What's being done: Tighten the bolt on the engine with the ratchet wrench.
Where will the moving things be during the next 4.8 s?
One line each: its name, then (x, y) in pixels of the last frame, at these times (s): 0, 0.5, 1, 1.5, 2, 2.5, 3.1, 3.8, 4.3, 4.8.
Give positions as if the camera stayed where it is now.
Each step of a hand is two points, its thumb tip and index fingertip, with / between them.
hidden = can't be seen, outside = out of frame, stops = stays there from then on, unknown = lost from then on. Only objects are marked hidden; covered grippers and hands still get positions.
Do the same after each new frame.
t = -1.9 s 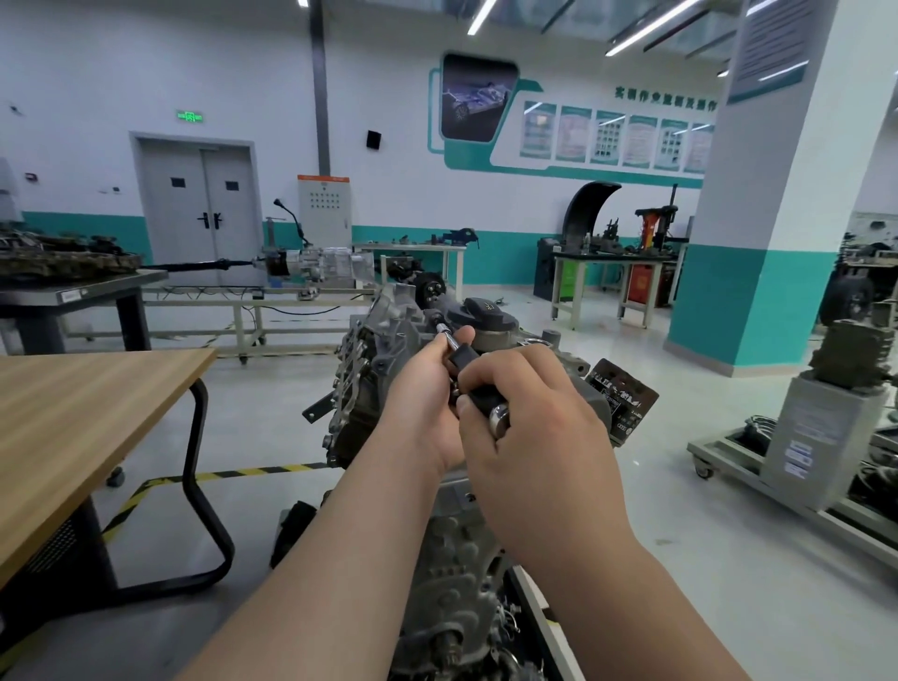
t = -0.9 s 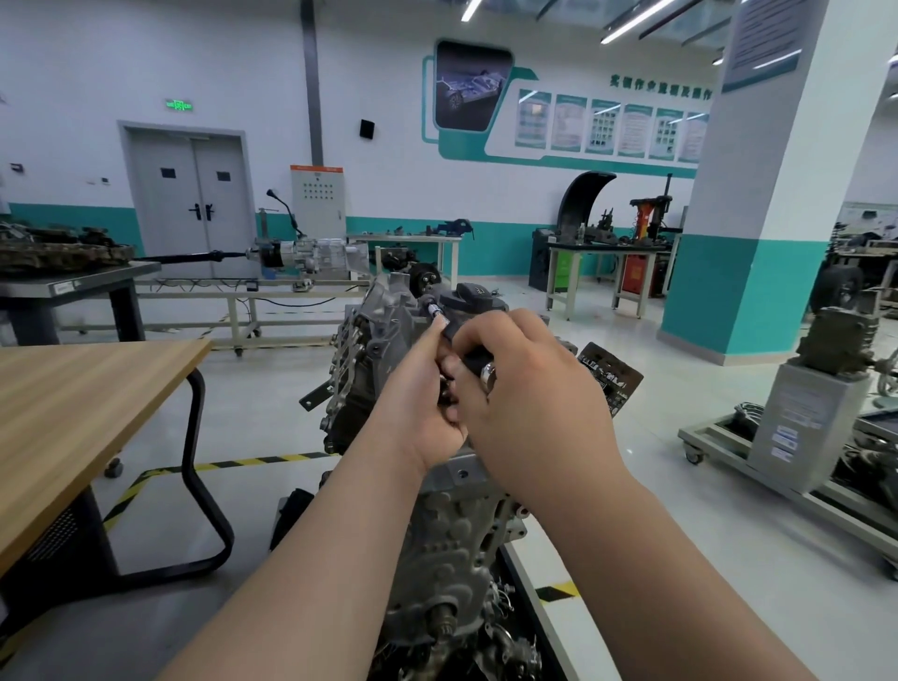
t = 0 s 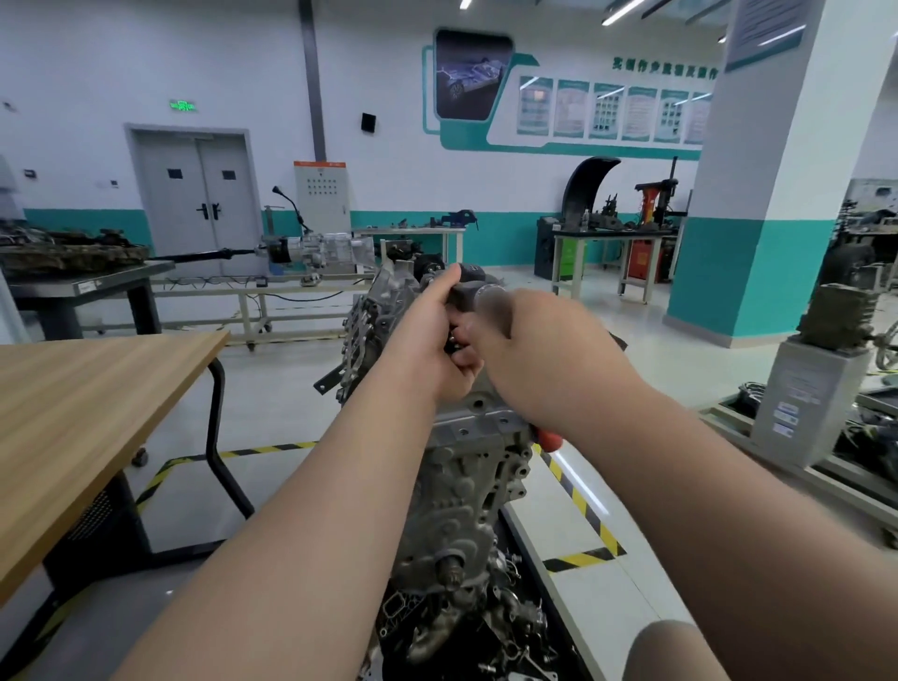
red-handled ratchet wrench with black socket extension: (471, 298) (464, 295) (595, 237) (495, 414) (479, 399) (471, 310) (619, 299) (595, 251) (460, 304) (589, 266)
left hand: (469, 267)/(482, 297) (446, 271)/(486, 293) (471, 276)/(470, 309) (462, 286)/(470, 339) (463, 288)/(460, 340) (458, 276)/(471, 326) (455, 273)/(468, 311) (457, 286)/(457, 327) (450, 284)/(471, 321) (450, 294)/(449, 340)
right hand: (461, 315)/(495, 343) (467, 309)/(494, 330) (496, 306)/(495, 297) (470, 333)/(506, 359) (457, 314)/(487, 368) (464, 311)/(494, 329) (475, 290)/(483, 278) (478, 301)/(475, 296) (444, 321)/(485, 341) (481, 295)/(500, 315)

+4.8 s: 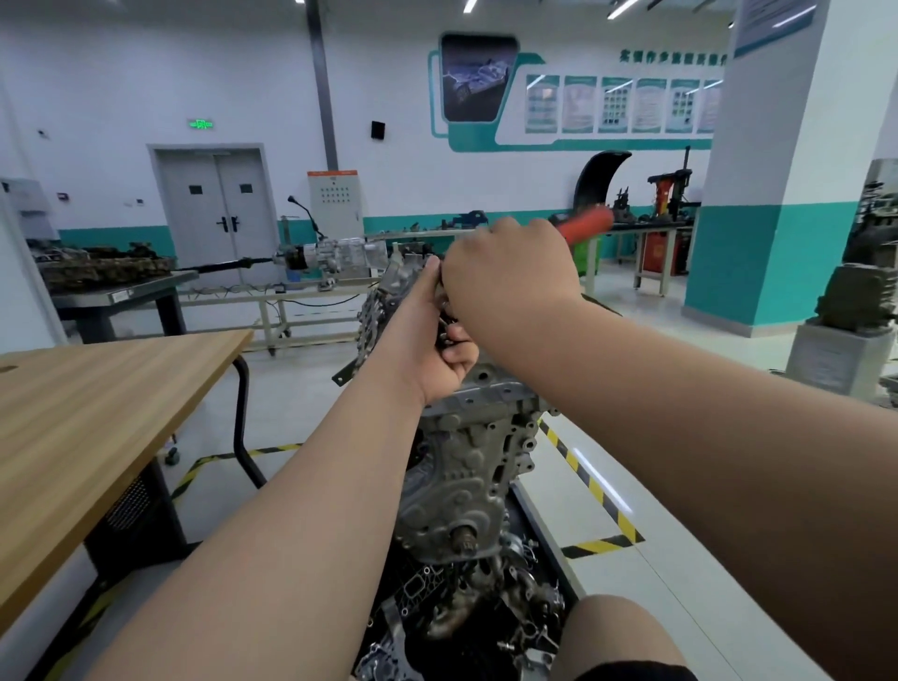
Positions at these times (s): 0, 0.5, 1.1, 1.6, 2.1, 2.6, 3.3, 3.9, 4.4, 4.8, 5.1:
red-handled ratchet wrench with black socket extension: (571, 232) (461, 280) (540, 238) (560, 257) (527, 239) (522, 268) (425, 245) (444, 224) (448, 230) (471, 221) (460, 228)
left hand: (449, 268)/(448, 304) (452, 267)/(449, 306) (449, 267)/(454, 301) (460, 265)/(467, 296) (454, 268)/(456, 302) (450, 274)/(466, 297) (464, 278)/(482, 286) (449, 262)/(476, 295) (449, 261)/(474, 302) (444, 250)/(445, 302) (451, 265)/(458, 305)
right hand: (475, 262)/(492, 278) (454, 293)/(486, 307) (483, 280)/(479, 278) (482, 304)/(481, 277) (477, 281)/(471, 261) (460, 280)/(481, 312) (440, 280)/(464, 286) (423, 245)/(438, 297) (425, 245)/(435, 311) (435, 230)/(425, 293) (433, 258)/(438, 312)

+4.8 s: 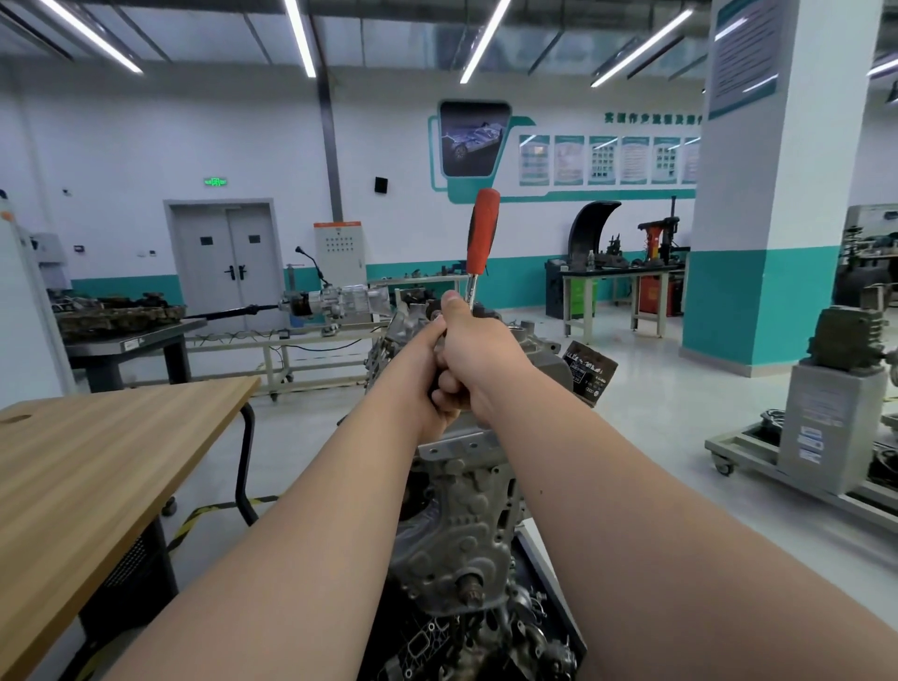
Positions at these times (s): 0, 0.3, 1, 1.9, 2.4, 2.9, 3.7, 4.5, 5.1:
red-handled ratchet wrench with black socket extension: (473, 282) (463, 288) (441, 295) (424, 296) (445, 293) (426, 308) (454, 291) (437, 301) (418, 346)
left hand: (449, 307)/(450, 353) (455, 319)/(463, 355) (450, 328)/(459, 357) (456, 339)/(457, 356) (469, 347)/(468, 363) (460, 352)/(460, 359) (460, 331)/(470, 366) (461, 345)/(461, 372) (455, 400)/(451, 387)
right hand: (441, 291)/(433, 345) (440, 315)/(445, 362) (436, 318)/(452, 348) (417, 307)/(445, 350) (435, 304)/(452, 337) (420, 317)/(459, 346) (437, 301)/(457, 341) (435, 310)/(462, 337) (459, 360)/(470, 368)

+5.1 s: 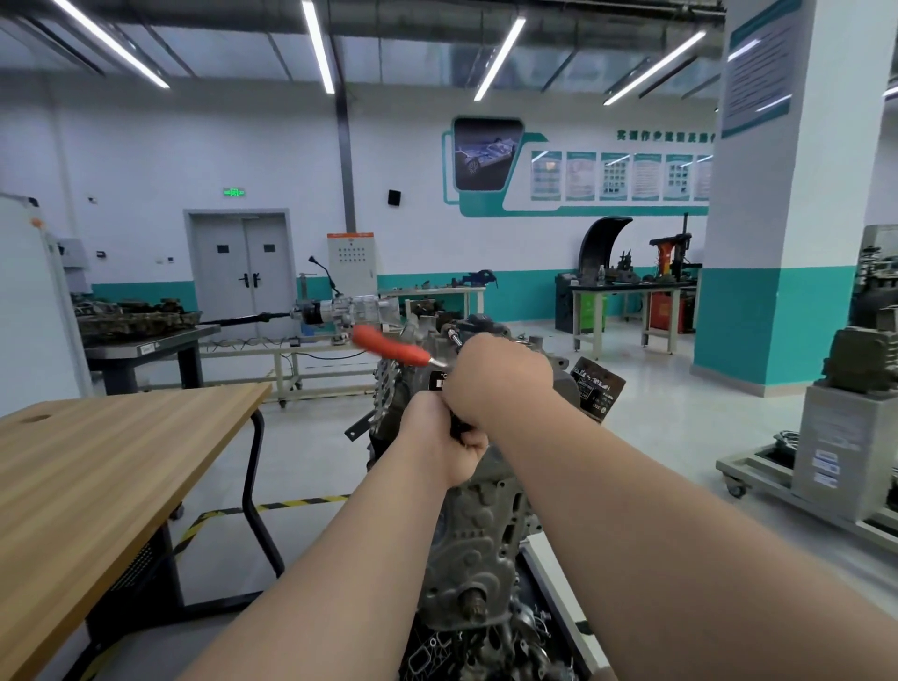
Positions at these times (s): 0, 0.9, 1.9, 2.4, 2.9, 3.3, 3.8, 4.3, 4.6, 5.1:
red-handled ratchet wrench with black socket extension: (428, 359) (439, 314) (425, 327) (406, 375) (569, 408) (564, 503) (526, 538) (543, 573) (543, 583) (549, 588)
handful of metal bolts: hidden (459, 432) (473, 409) (468, 427) (463, 446) (424, 470) (371, 530) (378, 561) (379, 572) (378, 606)
left hand: (462, 413)/(459, 401) (466, 395)/(467, 407) (466, 380)/(475, 377) unknown
right hand: (467, 375)/(478, 383) (452, 350)/(449, 338) (444, 345)/(455, 327) (438, 364)/(446, 337) (521, 420)/(521, 403) (543, 480)/(529, 475) (509, 512)/(501, 514) (530, 546)/(520, 551) (527, 554)/(514, 562) (531, 559)/(520, 569)

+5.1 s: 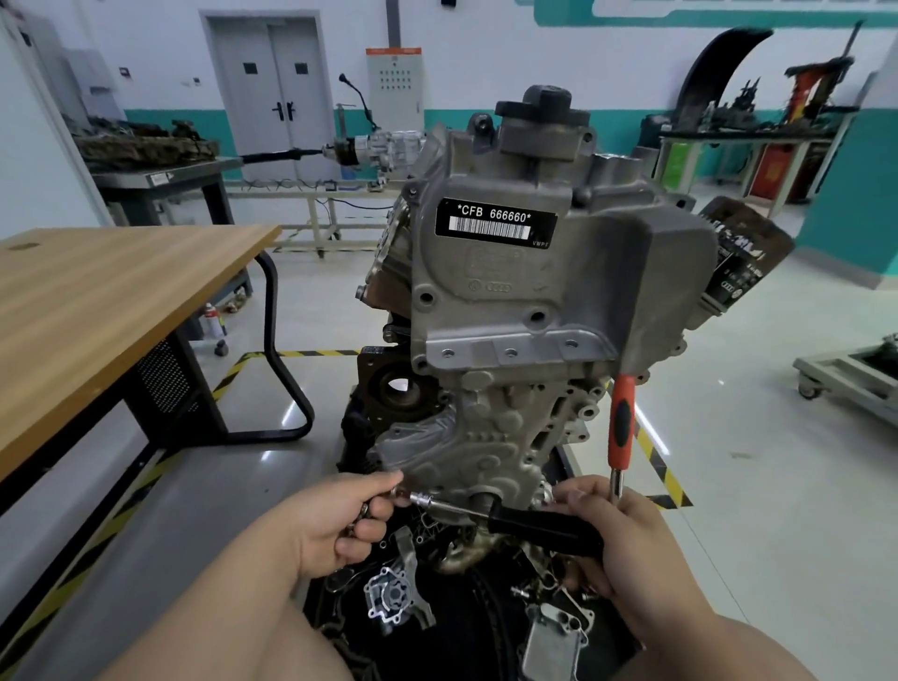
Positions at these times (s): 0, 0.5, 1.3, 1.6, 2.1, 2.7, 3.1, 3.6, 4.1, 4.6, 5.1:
red-handled ratchet wrench with black socket extension: (589, 535) (569, 551) (547, 566) (527, 559) (531, 562) (496, 574) (522, 554) (511, 558) (468, 571) (498, 559) (457, 559)
handful of metal bolts: (359, 517) (410, 459) (427, 415) (422, 413) (414, 463) hidden hidden hidden hidden hidden hidden
left hand: (405, 478)/(403, 503) (414, 425)/(427, 441) (448, 396)/(447, 425) (442, 393)/(444, 419) (413, 425)/(419, 437) (458, 483)/(454, 520) (468, 490)/(457, 518) (471, 484)/(483, 517) (472, 484)/(475, 531) (464, 478)/(474, 530) (464, 491)/(468, 536)
right hand: (569, 493)/(551, 503) (505, 552)/(490, 529) (479, 547)/(465, 518) (463, 532)/(453, 510) (471, 527)/(480, 504) (499, 528)/(464, 519) (482, 509)/(464, 538) (481, 544)/(482, 537) (474, 548)/(431, 550) (472, 542)/(466, 535) (466, 552)/(436, 559)

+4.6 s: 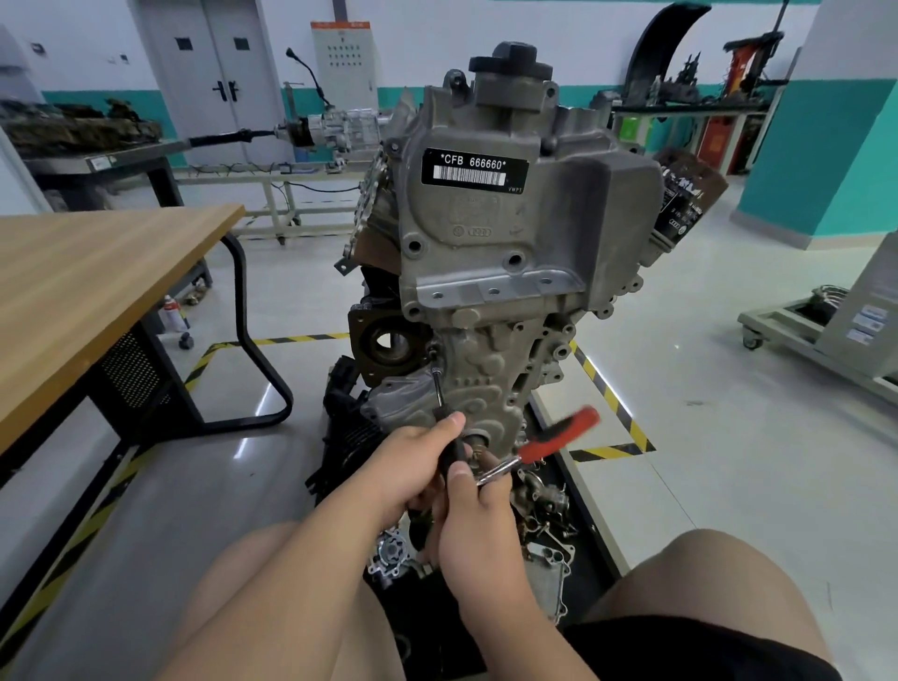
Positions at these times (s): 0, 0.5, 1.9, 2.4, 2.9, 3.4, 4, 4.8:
red-handled ratchet wrench with black socket extension: (494, 473) (458, 475) (462, 479) (495, 469) (469, 474) (482, 471) (463, 469) (494, 472)
left hand: (458, 409)/(470, 453) (459, 421)/(466, 458) (467, 409)/(464, 444) (464, 415)/(461, 463) (466, 414)/(469, 467) (473, 425)/(449, 466) (456, 415)/(474, 454) (462, 413)/(451, 466)
right hand: (471, 459)/(464, 457) (466, 468)/(442, 470) (472, 458)/(424, 505) (455, 462)/(447, 493) (478, 463)/(441, 476) (443, 468)/(462, 522) unknown

